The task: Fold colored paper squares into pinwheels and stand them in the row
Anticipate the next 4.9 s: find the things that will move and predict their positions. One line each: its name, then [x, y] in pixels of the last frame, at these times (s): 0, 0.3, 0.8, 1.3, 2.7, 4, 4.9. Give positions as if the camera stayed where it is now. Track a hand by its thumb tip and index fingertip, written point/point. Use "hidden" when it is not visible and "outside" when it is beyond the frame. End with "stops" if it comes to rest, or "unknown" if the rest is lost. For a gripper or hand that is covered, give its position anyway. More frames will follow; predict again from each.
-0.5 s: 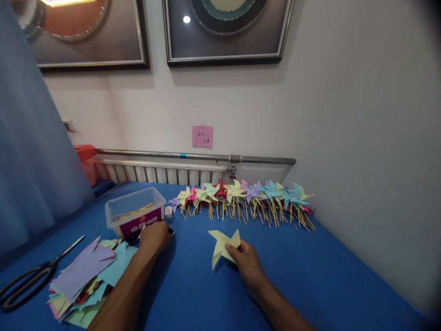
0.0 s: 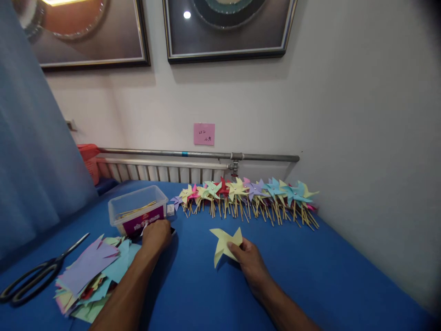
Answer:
left hand: [165, 230]/[166, 231] [169, 230]/[169, 232] [167, 230]/[169, 231] [167, 230]/[167, 232] [202, 244]/[205, 247] [224, 245]/[222, 248] [222, 245]/[221, 248]

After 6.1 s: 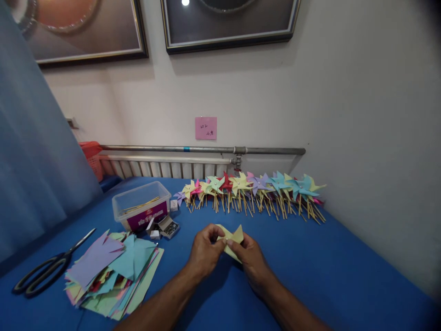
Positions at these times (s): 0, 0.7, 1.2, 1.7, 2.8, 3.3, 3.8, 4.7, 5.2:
pale yellow paper pinwheel: [230, 239] [228, 240] [227, 240] [227, 240] [228, 239] [226, 243] [228, 242] [238, 232] [231, 237]
thin wooden stick: hidden hidden hidden hidden hidden hidden hidden [216, 231] [220, 243]
left hand: [227, 240]/[224, 239] [232, 240]/[225, 241] [230, 241]/[227, 240] [229, 239]/[226, 241] [178, 200]/[180, 201] unknown
right hand: [226, 238]/[224, 233] [226, 237]/[225, 233] [225, 240]/[223, 236] [228, 236]/[224, 236] [227, 237]/[225, 234] [226, 239]/[227, 238] [229, 238]/[229, 237] [236, 230]/[239, 230] [230, 234]/[230, 230]

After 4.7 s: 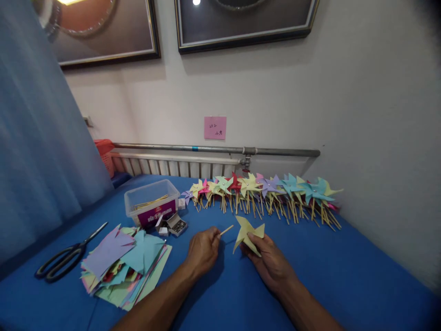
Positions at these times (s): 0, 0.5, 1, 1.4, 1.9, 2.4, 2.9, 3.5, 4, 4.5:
thin wooden stick: [225, 232] [229, 244] hidden hidden hidden hidden hidden hidden hidden hidden
left hand: [218, 236]/[221, 241] [227, 247]/[231, 253] [228, 244]/[228, 254] [227, 246]/[229, 254] [227, 246]/[229, 255] [229, 246]/[229, 254] [228, 248]/[229, 256] stops
right hand: [247, 231]/[249, 232] [241, 235]/[239, 231] stops

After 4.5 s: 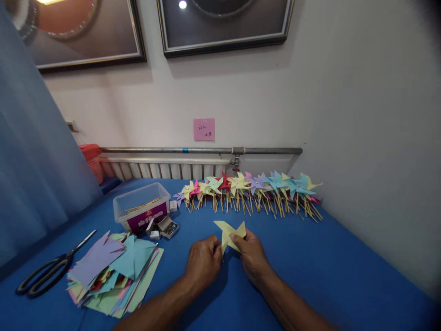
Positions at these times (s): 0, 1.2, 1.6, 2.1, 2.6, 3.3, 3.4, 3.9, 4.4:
pale yellow paper pinwheel: [230, 235] [216, 216] [218, 217] [219, 218] [222, 218] [215, 214] [215, 214] [216, 215] [243, 191]
thin wooden stick: hidden [215, 244] [217, 245] [219, 245] [221, 240] [218, 240] [218, 239] [219, 238] [246, 211]
left hand: [216, 247]/[219, 255] [221, 238]/[215, 243] [222, 242]/[216, 246] [225, 243]/[219, 247] [226, 244]/[218, 246] [221, 240]/[218, 243] [222, 240]/[219, 244] [224, 243]/[218, 248] [223, 248]/[222, 253]
right hand: [230, 232]/[230, 230] [219, 245]/[221, 250] [217, 253]/[218, 259] [219, 253]/[221, 261] [221, 254]/[218, 260] [220, 250]/[219, 259] [220, 249]/[220, 258] [221, 251]/[221, 258] [249, 219]/[246, 224]

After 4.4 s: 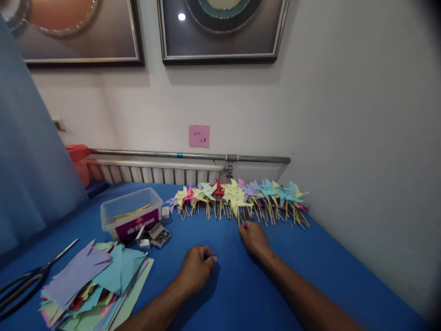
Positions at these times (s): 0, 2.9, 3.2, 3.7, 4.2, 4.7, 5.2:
lavender paper square: hidden [72, 274] [72, 274] [76, 269] [76, 268] [75, 264] [79, 264]
left hand: [216, 257]/[215, 263] [101, 308]/[108, 303] [77, 287]/[74, 280] [86, 281]/[84, 275] [84, 278]/[84, 273] [73, 279]/[79, 275] [81, 272]/[80, 273]

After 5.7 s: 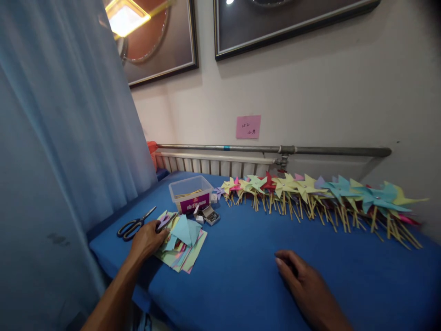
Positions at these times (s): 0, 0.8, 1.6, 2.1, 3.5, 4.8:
lavender paper square: [165, 221] [172, 221] [165, 227] [167, 226] hidden [266, 228]
left hand: [166, 228]/[162, 224] [167, 233]/[168, 230] [182, 247]/[180, 228] [170, 236]/[171, 236] [162, 224]/[165, 223] [266, 224]/[262, 224]
right hand: [276, 257]/[272, 258] [275, 258]/[272, 260] [273, 258]/[270, 260] [274, 259]/[271, 261] [275, 257]/[272, 260] [274, 229]/[273, 233]

